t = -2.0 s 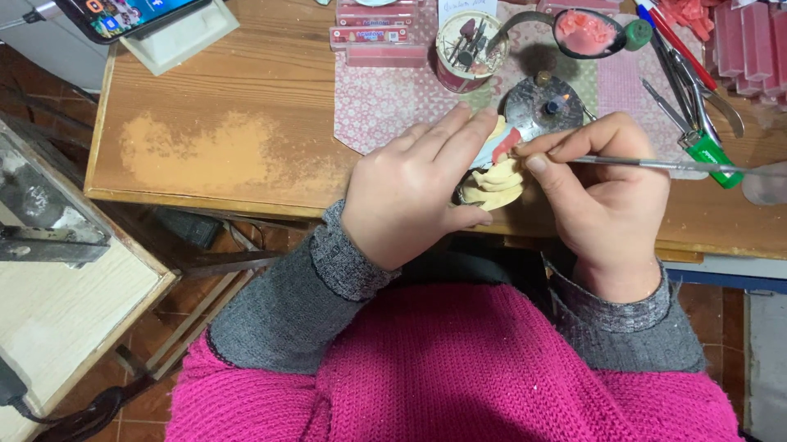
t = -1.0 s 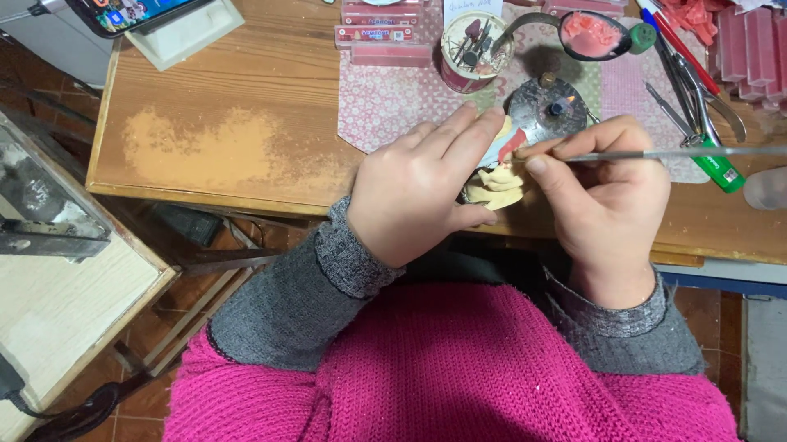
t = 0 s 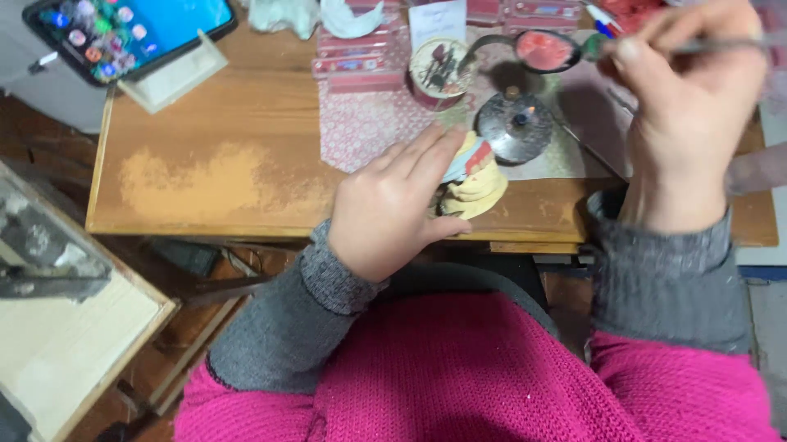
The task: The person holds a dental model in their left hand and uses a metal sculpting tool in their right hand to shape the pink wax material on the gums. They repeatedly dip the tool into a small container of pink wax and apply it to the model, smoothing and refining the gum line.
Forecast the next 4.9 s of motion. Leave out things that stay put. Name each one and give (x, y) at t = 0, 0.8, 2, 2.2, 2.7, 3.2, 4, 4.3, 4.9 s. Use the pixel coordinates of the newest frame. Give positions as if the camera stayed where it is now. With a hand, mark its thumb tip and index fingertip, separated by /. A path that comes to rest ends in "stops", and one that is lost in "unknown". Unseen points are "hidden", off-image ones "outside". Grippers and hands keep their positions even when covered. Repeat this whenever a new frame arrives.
yellow dental model with pink wax gums: (472, 176) (470, 175) (475, 177) (477, 178) (457, 191) (432, 204) (443, 204) (446, 199) (445, 194)
metal wax sculpting tool: (701, 45) (707, 82) (664, 18) (653, 12) (682, 135) (549, 236) (544, 251) stops
left hand: (462, 231)/(458, 129) (459, 228)/(454, 126) (463, 228)/(457, 127) (463, 229)/(457, 131) (434, 234)/(443, 148) (414, 239)/(418, 173) (428, 232)/(430, 169) (431, 231)/(440, 159) (425, 226)/(446, 148)
right hand: (622, 50)/(656, 62) (613, 80)/(641, 86) (608, 45)/(625, 49) (614, 23)/(622, 18) (630, 110)/(656, 113) (491, 216)/(514, 205) (481, 242)/(519, 219) (479, 238)/(518, 217) (480, 231)/(518, 217)

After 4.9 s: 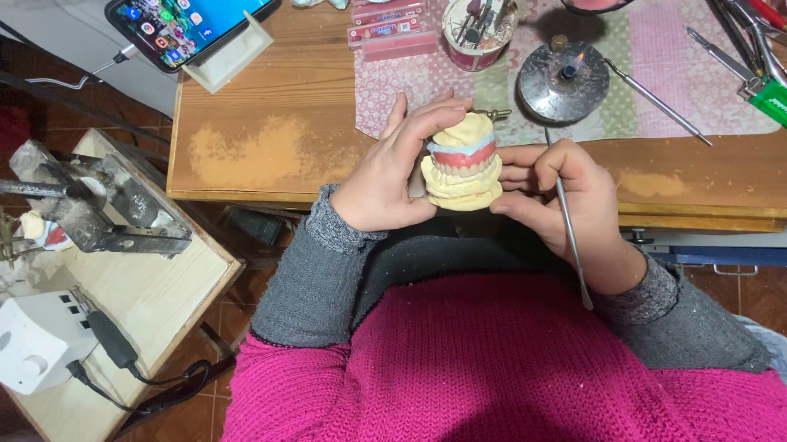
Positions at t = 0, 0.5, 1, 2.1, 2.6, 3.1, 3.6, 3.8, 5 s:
metal wax sculpting tool: (567, 220) (585, 221) (608, 204) (617, 216) (753, 6) (641, 120) (555, 208) (533, 210) (533, 160)
left hand: (447, 197)/(460, 114) (464, 215)/(475, 131) (467, 220)/(474, 116) (467, 204)/(464, 112) (465, 201)/(465, 114) (460, 200)/(458, 111) (440, 186)/(453, 106) (437, 155)/(463, 111) (437, 90)/(457, 94)
right hand: (502, 200)/(543, 184) (525, 189)/(570, 191) (577, 185)/(560, 156) (515, 207)/(531, 207) (667, 37)/(683, 42) outside (504, 178)/(509, 143) (491, 188)/(494, 142) (491, 128)/(483, 103)

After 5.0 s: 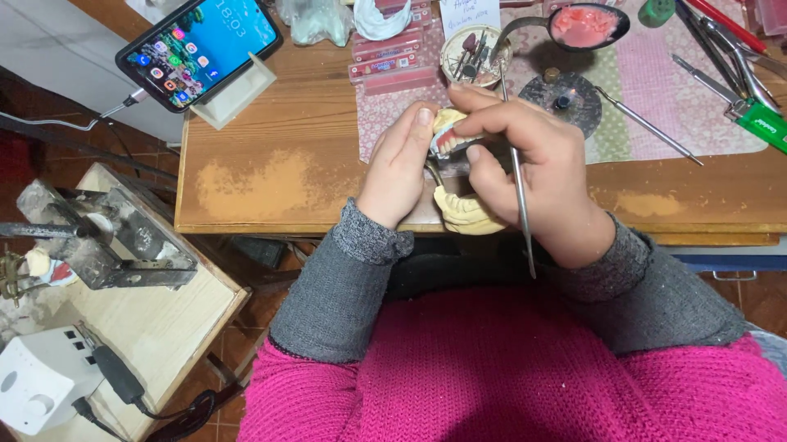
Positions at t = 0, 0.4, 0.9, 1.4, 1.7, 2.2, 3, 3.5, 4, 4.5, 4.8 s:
yellow dental model with pink wax gums: (460, 172) (473, 168) stops
metal wax sculpting tool: (518, 178) (531, 175) (528, 171) (524, 170) (523, 170) (521, 169) (519, 170) (517, 167) (520, 163) stops
left hand: (425, 112)/(446, 114) (463, 154)/(445, 120) (464, 142)/(464, 124) (461, 140)/(462, 124) (460, 140)/(464, 125) (458, 141)/(464, 125) (465, 146)/(453, 116) (458, 138)/(458, 124) (460, 133)/(463, 123) (458, 133)/(463, 123) (464, 141)/(457, 119)
right hand: (476, 149)/(467, 126) (479, 139)/(479, 111) (479, 139)/(479, 102) stops

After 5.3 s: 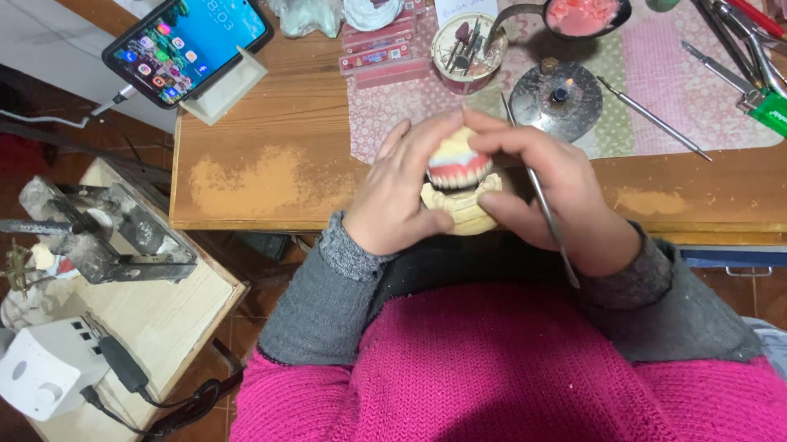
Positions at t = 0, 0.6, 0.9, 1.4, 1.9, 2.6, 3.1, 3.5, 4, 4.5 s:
metal wax sculpting tool: (539, 192) (526, 214) (521, 216) (520, 219) (520, 220) (519, 220) (537, 212) (540, 213) (628, 207) (608, 214)
left hand: (452, 216)/(454, 112) (465, 242)/(461, 131) (455, 225)/(456, 129) (466, 208)/(452, 126) (468, 206)/(452, 134) (465, 204)/(453, 135) (469, 209)/(455, 118) (443, 211)/(449, 120) (455, 224)/(455, 122) (467, 228)/(447, 118)
right hand: (486, 190)/(483, 137) (481, 198)/(477, 163) (475, 196)/(478, 166) (471, 197)/(483, 168) (470, 198)/(484, 171) (472, 197)/(484, 173) (495, 188)/(484, 163) (501, 187)/(490, 157) (588, 163)/(559, 134) (529, 182)/(537, 178)

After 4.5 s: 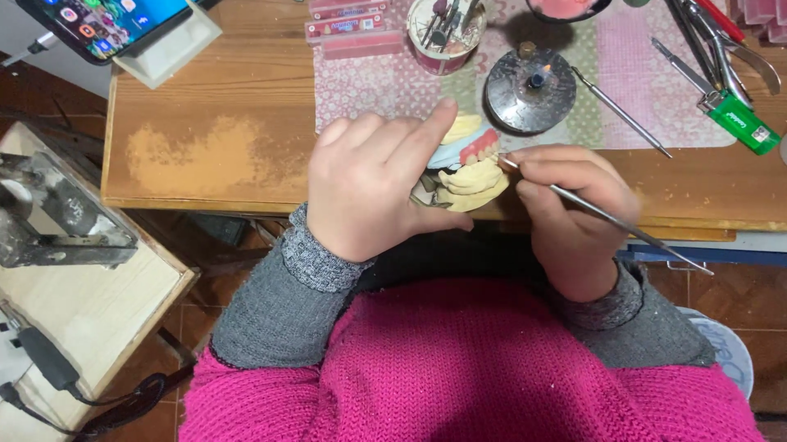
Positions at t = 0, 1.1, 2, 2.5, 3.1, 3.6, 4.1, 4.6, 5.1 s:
yellow dental model with pink wax gums: (467, 162) (461, 157) (452, 171) (437, 192) stops
metal wax sculpting tool: (603, 215) (568, 226) (624, 173) (593, 199) (570, 207) (576, 222) (578, 221) (582, 214) (591, 211)
left hand: (457, 223)/(449, 102) (456, 219)/(443, 108) (435, 219)/(441, 133) (399, 221)/(457, 147) (411, 224)/(457, 152) (415, 231)/(458, 153) (413, 228)/(458, 151) (414, 225)/(459, 151) (410, 218)/(460, 153)
right hand: (524, 178)/(533, 174) (499, 184)/(527, 184) (557, 159)/(591, 156) (490, 196)/(525, 183) (480, 195)/(499, 198) (478, 208)/(498, 210) (479, 205)/(502, 209) (480, 202)/(509, 204) (482, 202)/(515, 201)

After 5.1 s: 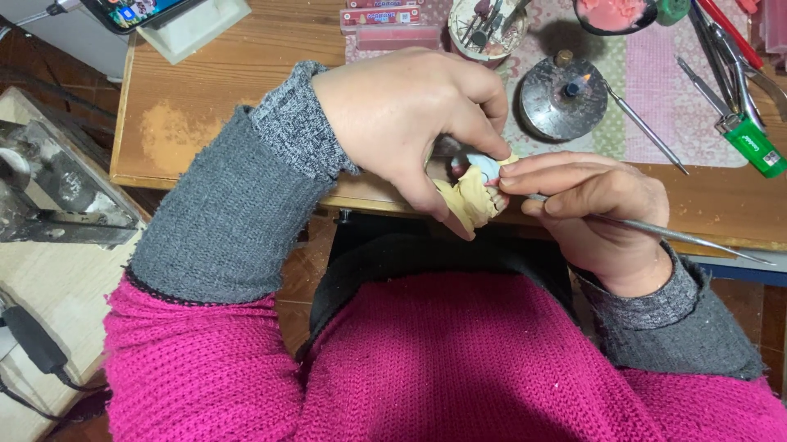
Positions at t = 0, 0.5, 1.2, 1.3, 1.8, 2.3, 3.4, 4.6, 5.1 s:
metal wax sculpting tool: (632, 225) (631, 221) (620, 228) (620, 229) (623, 224) (631, 219) (646, 225) (612, 231) (617, 226)
left hand: (442, 217)/(501, 155) (445, 216)/(500, 156) (438, 218)/(500, 158) (439, 219)/(500, 159) (442, 219)/(498, 160) (442, 217)/(498, 161) (445, 209)/(502, 155) (434, 206)/(489, 148) (430, 206)/(487, 145)
right hand: (517, 207)/(554, 208) (520, 200)/(563, 201) (516, 213)/(547, 217) (514, 213)/(545, 218) (519, 208)/(552, 212) (520, 197)/(562, 200) (537, 193)/(575, 201) (511, 197)/(559, 204) (521, 192)/(567, 198)

